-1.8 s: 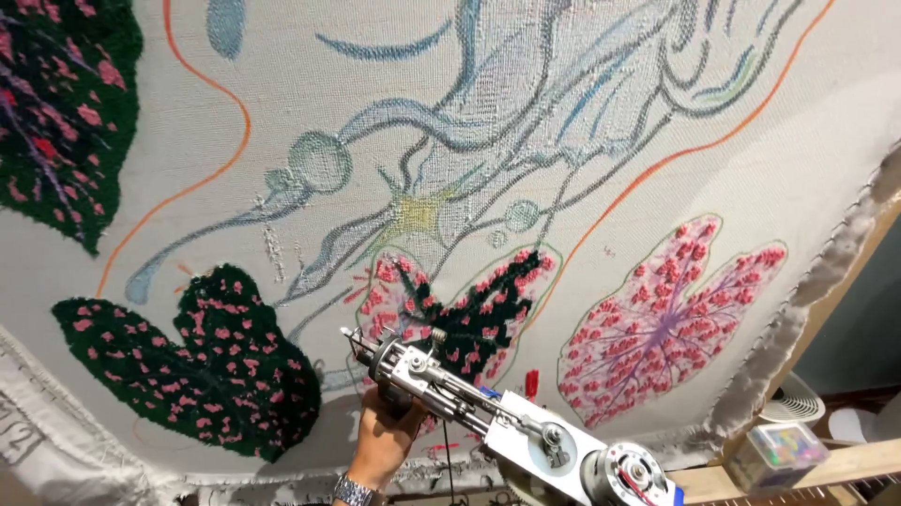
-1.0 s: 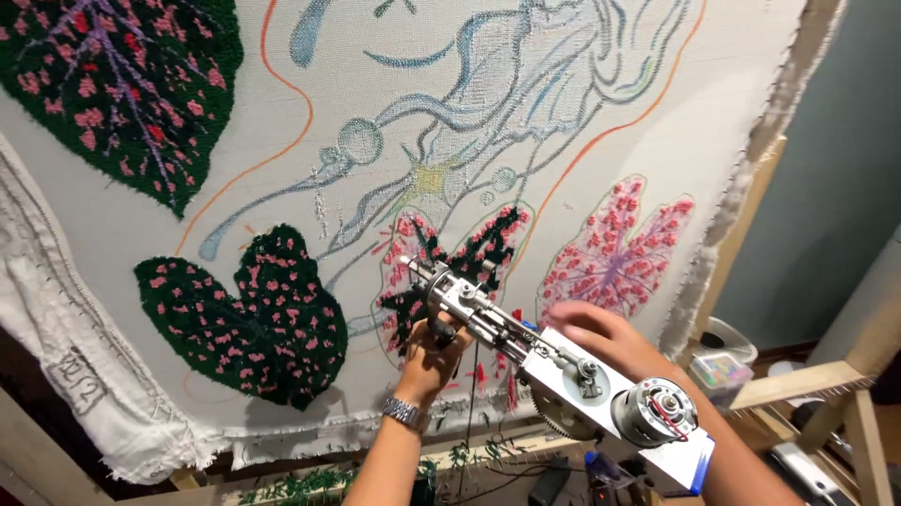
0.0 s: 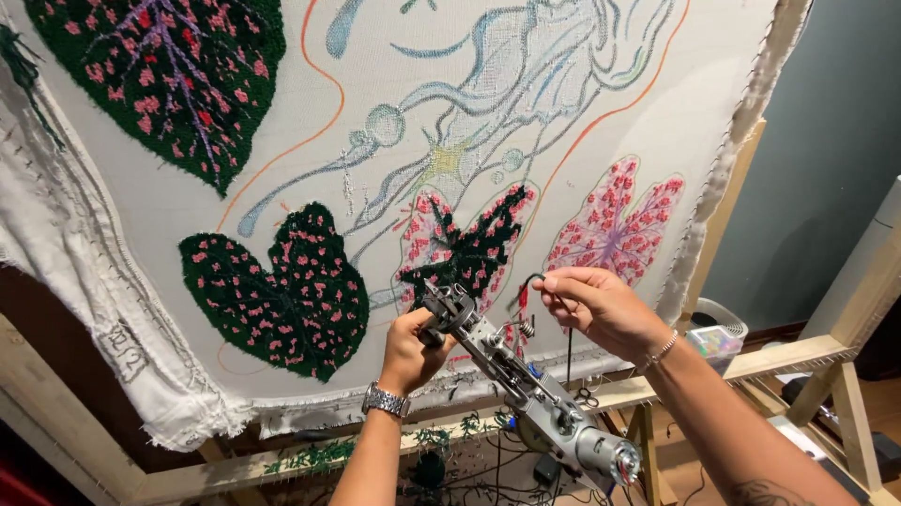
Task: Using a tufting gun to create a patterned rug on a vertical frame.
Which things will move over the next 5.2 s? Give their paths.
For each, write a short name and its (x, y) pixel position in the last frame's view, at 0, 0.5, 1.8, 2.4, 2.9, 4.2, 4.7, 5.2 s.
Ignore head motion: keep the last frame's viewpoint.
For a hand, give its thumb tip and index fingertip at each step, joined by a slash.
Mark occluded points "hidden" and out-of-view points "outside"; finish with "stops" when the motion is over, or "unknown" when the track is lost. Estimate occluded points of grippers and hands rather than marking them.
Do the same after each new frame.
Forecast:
tufting gun: (532, 396) (525, 358) (527, 384) (524, 356) (532, 325) (549, 314) (623, 317) (617, 317)
dark green yarn strand: (569, 344) (582, 339) (523, 261) (553, 298) hidden hidden hidden hidden
left hand: (453, 334)/(451, 328) (450, 318)/(440, 313) (471, 328)/(448, 336) (472, 320)/(449, 318) (463, 315)/(441, 326) (460, 323)/(454, 320) (510, 304)/(503, 290) (556, 284)/(560, 269)
right hand: (552, 278)/(536, 286) (547, 276)/(534, 275) (498, 257)/(498, 261) (538, 336)/(522, 309) (615, 378)/(562, 360) (606, 366)/(573, 347) (687, 385)/(611, 373) (679, 383)/(608, 379)

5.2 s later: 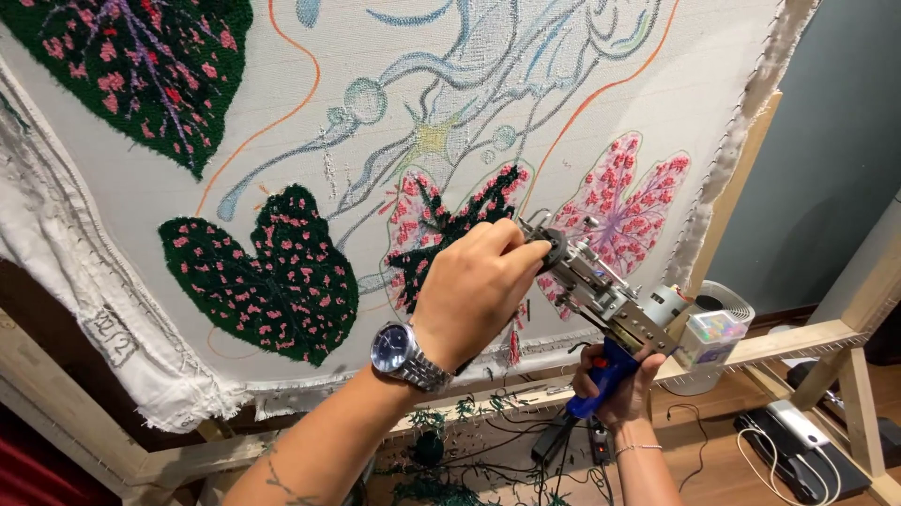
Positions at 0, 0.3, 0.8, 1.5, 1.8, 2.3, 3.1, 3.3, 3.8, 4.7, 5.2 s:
tufting gun: (608, 298) (601, 296) (597, 296) (595, 293) (588, 303) (567, 303) (543, 312) (545, 313) stops
dark green yarn strand: hidden hidden hidden (460, 241) (490, 236) (485, 244) (435, 261) (432, 264) (432, 260) (442, 272) (433, 275)
left hand: (538, 268)/(542, 252) (526, 256)/(528, 246) (502, 267)/(500, 267) (450, 225)/(449, 234) (472, 242)/(483, 229) (470, 252)/(485, 240) (433, 266)/(440, 272) (436, 271)/(438, 285) (431, 251)/(429, 264) (434, 293)/(445, 275) (424, 292)/(431, 275)
right hand: (671, 364)/(599, 361) (667, 363)/(594, 359) (667, 362)/(593, 350) (667, 361)/(598, 351) (665, 369)/(588, 367) (647, 360)/(575, 369) (640, 360)/(568, 376) (639, 363)/(568, 379) (639, 366)/(570, 381) (645, 371)/(577, 384) (646, 371)/(574, 381)

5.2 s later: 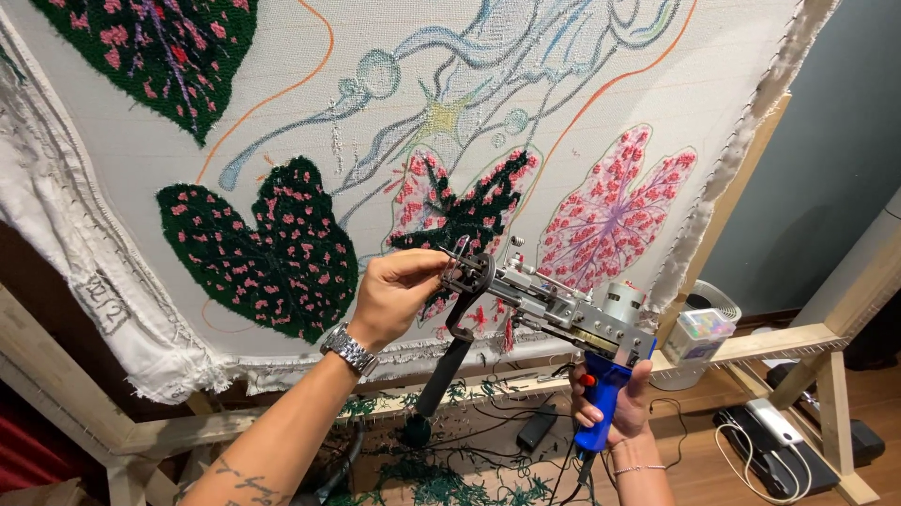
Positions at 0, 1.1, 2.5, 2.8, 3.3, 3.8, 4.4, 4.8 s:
tufting gun: (560, 309) (562, 308) (486, 341) (491, 329) (493, 328) stops
dark green yarn strand: (450, 261) (437, 253) (583, 296) (559, 318) (538, 322) (528, 312) (524, 314) (519, 311)
left hand: (441, 278)/(449, 262) (420, 222)/(445, 246) (397, 272)/(395, 305) (416, 280)/(403, 300) (410, 284)/(403, 300) (413, 284)/(410, 298) (416, 284)/(409, 305) (416, 287)/(408, 308)
right hand: (655, 367)/(582, 373) (661, 368)/(584, 368) (557, 241)/(552, 243) (516, 264)/(508, 268) (496, 267)/(488, 271) (498, 266)/(487, 259) (503, 267)/(495, 259) (501, 266)/(496, 264)

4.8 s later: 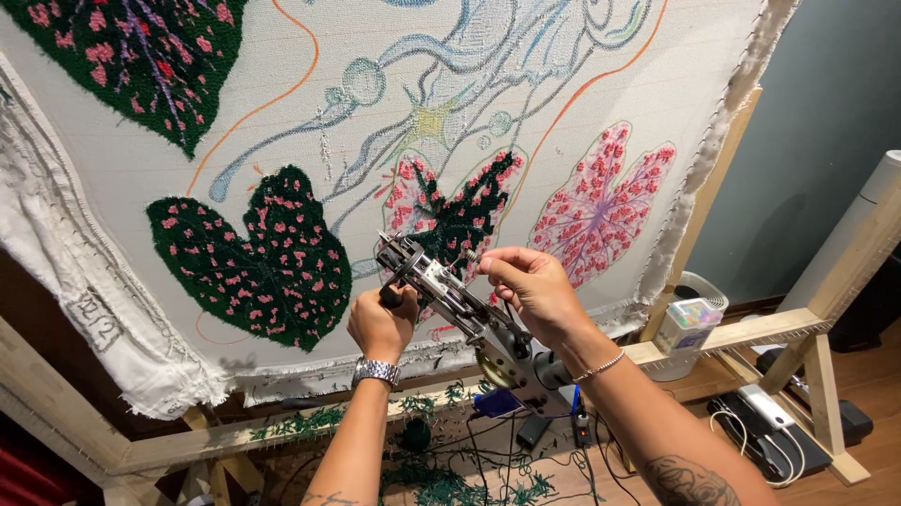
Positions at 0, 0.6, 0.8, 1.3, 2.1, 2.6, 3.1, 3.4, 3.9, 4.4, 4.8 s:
tufting gun: (486, 333) (486, 333) (486, 335) (487, 338) (478, 389) (422, 398) (386, 417) (389, 414) (427, 403) (435, 400) (452, 411)
dark green yarn strand: (507, 306) (507, 310) (506, 311) (513, 312) (464, 262) (455, 290) (421, 315) (422, 314) (449, 320) (456, 318) (462, 342)
wire yarn threader with tassel: (498, 313) (498, 313) (498, 313) (498, 313) (498, 313) (498, 313) (488, 313) (474, 283) (346, 307) (333, 267) (382, 280)
left hand: (406, 289)/(399, 310) (411, 289)/(403, 304) (412, 289)/(398, 314) (413, 292)/(396, 319) (420, 294)/(423, 316) (457, 299)/(465, 299) (408, 310)/(419, 311) (412, 312)/(420, 309) (442, 308)/(451, 313) (437, 307)/(452, 310) (435, 317)/(455, 321)
right hand: (488, 263)/(483, 261) (487, 264)/(482, 256) (488, 265)/(482, 261) (488, 271)/(479, 257) (464, 228)/(461, 232) (460, 282)/(460, 287) (506, 273)/(513, 276) (501, 259)/(506, 264) (478, 248)/(476, 249) (469, 260)/(470, 254) (481, 252)/(472, 244)

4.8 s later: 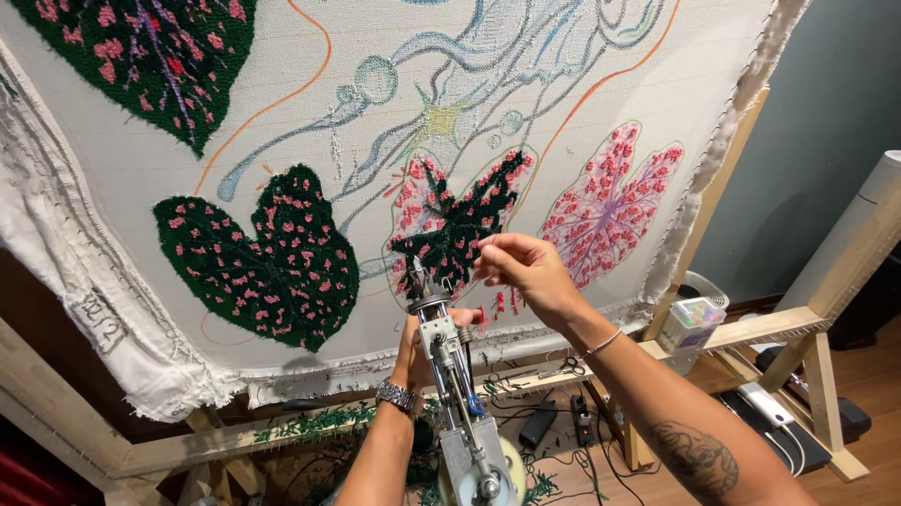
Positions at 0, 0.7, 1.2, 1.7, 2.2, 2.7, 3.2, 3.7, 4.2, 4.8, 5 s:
tufting gun: (462, 415) (468, 433) (468, 432) (472, 433) (467, 433) (465, 429) (470, 431) (471, 408) (482, 403) (487, 405) (491, 412)
dark green yarn strand: (470, 344) (482, 370) (485, 371) (489, 374) (484, 378) (480, 371) (486, 373) (476, 347) (481, 335) (489, 337) (495, 333)
wire yarn threader with tassel: (465, 298) (425, 316) (480, 336) (485, 341) (483, 344) (434, 306) (436, 308) (381, 314) (380, 311) (386, 313) (387, 318)
left hand: (444, 319)/(463, 323) (464, 326)/(473, 315) (465, 325)/(479, 318) (467, 329)/(476, 318) (471, 336)/(479, 322) (463, 332)/(475, 328) (469, 344)/(481, 339) (440, 328)/(453, 322) (413, 315)/(426, 332) (432, 319)/(433, 326) (452, 326)/(452, 324)
right hand: (491, 253)/(482, 245) (459, 287)/(447, 275) (456, 286)/(440, 270) (453, 285)/(435, 269) (455, 287)/(442, 276) (452, 300)/(437, 291) (463, 312)/(448, 307) (492, 288)/(478, 277) (506, 297)/(492, 285) (501, 315)/(490, 299) (487, 300)/(480, 281)

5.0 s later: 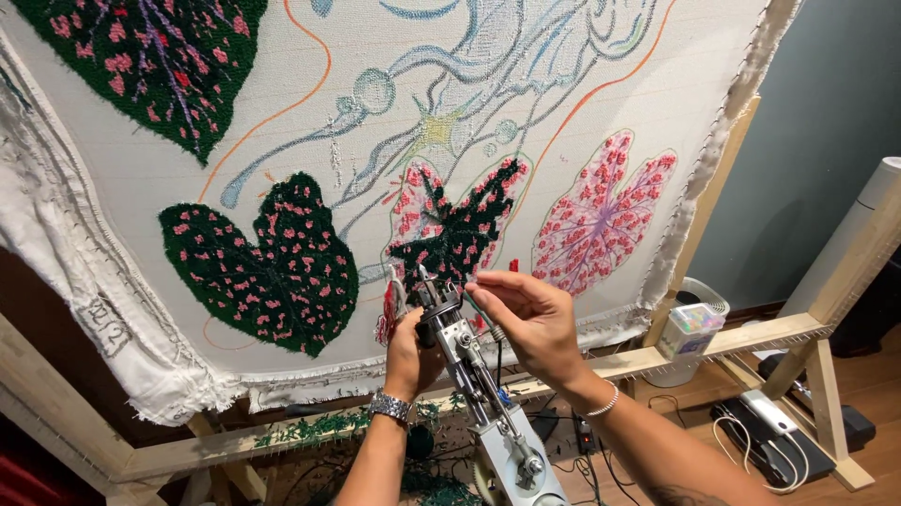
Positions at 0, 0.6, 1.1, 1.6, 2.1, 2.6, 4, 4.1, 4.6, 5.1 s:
tufting gun: (490, 410) (494, 415) (491, 419) (487, 426) (474, 438) (424, 430) (378, 406) (373, 408) (313, 411) (381, 412)
dark green yarn strand: (493, 330) (489, 326) (497, 360) (500, 368) (486, 368) (456, 351) (399, 387) (386, 381) (390, 345) (394, 372)
wire yarn threader with tassel: (389, 312) (387, 319) (393, 313) (418, 292) (459, 303) (482, 329) (497, 411) (484, 382) (556, 323) (530, 271)
left hand: (453, 326)/(452, 324) (463, 334)/(454, 339) (464, 334)/(464, 338) (466, 343)/(472, 340) (486, 364)/(493, 344) (457, 352)/(453, 331) (443, 308)/(441, 316) (431, 312)/(426, 317) (383, 319)/(381, 326) (407, 336)/(403, 329)
right hand: (485, 298)/(478, 280) (470, 295)/(468, 272) (466, 301)/(463, 283) (458, 321)/(447, 300) (458, 323)/(437, 297) (458, 308)/(453, 308) (483, 293)/(480, 299) (508, 272)/(501, 276) (571, 230)/(570, 234) (550, 194)/(558, 193)

